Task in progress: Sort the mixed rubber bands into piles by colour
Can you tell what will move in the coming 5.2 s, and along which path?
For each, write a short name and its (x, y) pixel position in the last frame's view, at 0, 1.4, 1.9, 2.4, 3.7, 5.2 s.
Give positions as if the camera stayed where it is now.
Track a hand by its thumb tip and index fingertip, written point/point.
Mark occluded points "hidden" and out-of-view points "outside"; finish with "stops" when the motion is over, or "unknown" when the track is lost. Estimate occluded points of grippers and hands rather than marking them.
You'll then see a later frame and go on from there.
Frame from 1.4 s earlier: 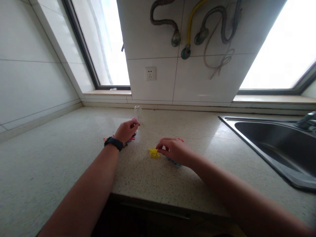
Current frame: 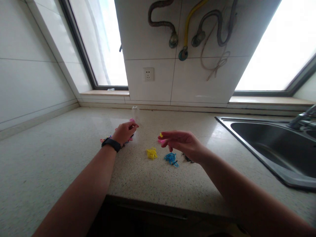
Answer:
yellow rubber band: (161, 135) (150, 151) hidden hidden hidden hidden
left hand: (138, 127)/(138, 127) (138, 127)/(139, 128) (137, 127)/(139, 128) (132, 122)/(132, 124) (132, 131)/(131, 131) (160, 138)/(158, 137)
right hand: (169, 144)/(161, 134) (158, 167)/(148, 152) (160, 162)/(153, 152) (179, 137)/(175, 130) (181, 140)/(178, 136) (180, 139)/(179, 137)

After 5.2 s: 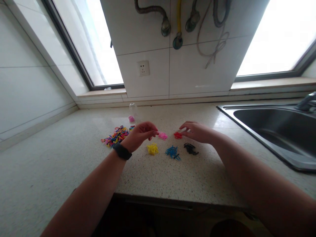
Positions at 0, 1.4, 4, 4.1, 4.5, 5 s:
left hand: (158, 133)/(156, 132) (142, 126)/(145, 125) (130, 120)/(132, 119) stops

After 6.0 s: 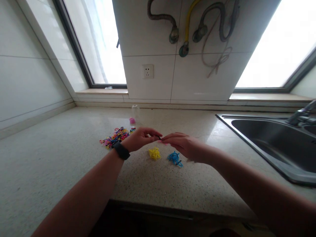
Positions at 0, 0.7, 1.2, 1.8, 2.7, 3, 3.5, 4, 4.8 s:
black rubber band: (161, 139) (171, 141) (182, 136) (193, 133) (191, 132) (192, 134) (193, 130) (190, 128) (189, 131)
black rubber band: (159, 138) (165, 138) (167, 137) (173, 142) (176, 149) (177, 149) (187, 154) (191, 152) (186, 152)
left hand: (159, 139)/(162, 137) (164, 140)/(165, 139) (165, 138)/(165, 141) (172, 143)/(172, 146) (174, 151)/(175, 149) (174, 151)/(174, 149) (184, 155)/(187, 154) (189, 154)/(191, 151) (184, 153)/(183, 153)
right hand: (171, 145)/(160, 144) (181, 146)/(172, 144) (186, 147)/(188, 143) (194, 136)/(202, 136) (193, 135)/(194, 135) (193, 136)/(194, 134) (194, 131)/(194, 130) (191, 131)/(190, 129) (191, 131)/(188, 131)

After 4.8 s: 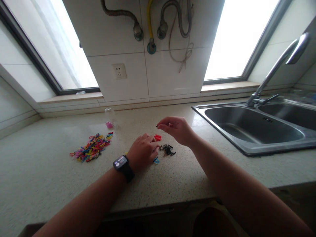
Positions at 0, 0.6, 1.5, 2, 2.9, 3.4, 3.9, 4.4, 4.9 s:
black rubber band: (157, 126) (157, 126) (158, 132) (161, 132) (163, 131) (167, 146) hidden hidden hidden
left hand: (159, 148)/(159, 148) (160, 151)/(163, 150) (132, 134)/(137, 134) stops
right hand: (158, 127)/(158, 127) (159, 126)/(157, 127) (159, 131)/(158, 130) (160, 131)/(159, 130) (166, 131)/(163, 131) (171, 144)/(170, 146) (172, 147)/(176, 148) (174, 146)/(176, 149) (176, 146)/(172, 148)

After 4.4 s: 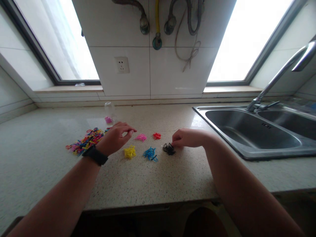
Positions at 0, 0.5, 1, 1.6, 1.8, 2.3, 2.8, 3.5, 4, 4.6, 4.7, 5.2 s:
blue rubber band: hidden hidden hidden hidden hidden (110, 128) (109, 128) (127, 124) (144, 135) (147, 138) stops
left hand: (133, 132)/(136, 133) (133, 132)/(137, 133) (134, 135)/(139, 136) (99, 119)/(103, 118) (103, 125)/(105, 125) (106, 129)/(106, 129) (107, 128)/(106, 128) (124, 125)/(125, 126) (138, 136)/(139, 137) (141, 138)/(142, 139) stops
right hand: (174, 145)/(176, 148) (175, 146)/(171, 147) (171, 134)/(169, 135) (170, 135)/(169, 136) stops

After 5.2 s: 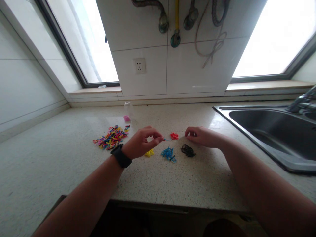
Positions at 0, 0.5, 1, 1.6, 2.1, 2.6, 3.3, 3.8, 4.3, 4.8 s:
blue rubber band: (167, 140) (169, 142) (169, 150) hidden hidden hidden hidden hidden hidden hidden
yellow rubber band: hidden hidden hidden hidden hidden hidden (128, 129) (128, 129) (132, 126) (136, 127)
left hand: (162, 139)/(163, 141) (164, 143)/(164, 143) (166, 150)/(166, 150) (166, 152)/(166, 151) (162, 146)/(163, 146) (143, 123)/(145, 126) (116, 111)/(123, 116) (115, 111)/(122, 116) (117, 112)/(123, 117) (120, 113)/(125, 118)
right hand: (188, 138)/(186, 138) (188, 138)/(186, 138) (188, 138)/(186, 137) (188, 138)/(186, 137) (188, 137)/(186, 138) (173, 130)/(169, 130) (132, 131)/(131, 129) (131, 128)/(132, 128) (136, 125)/(136, 126) (141, 127)/(140, 127)

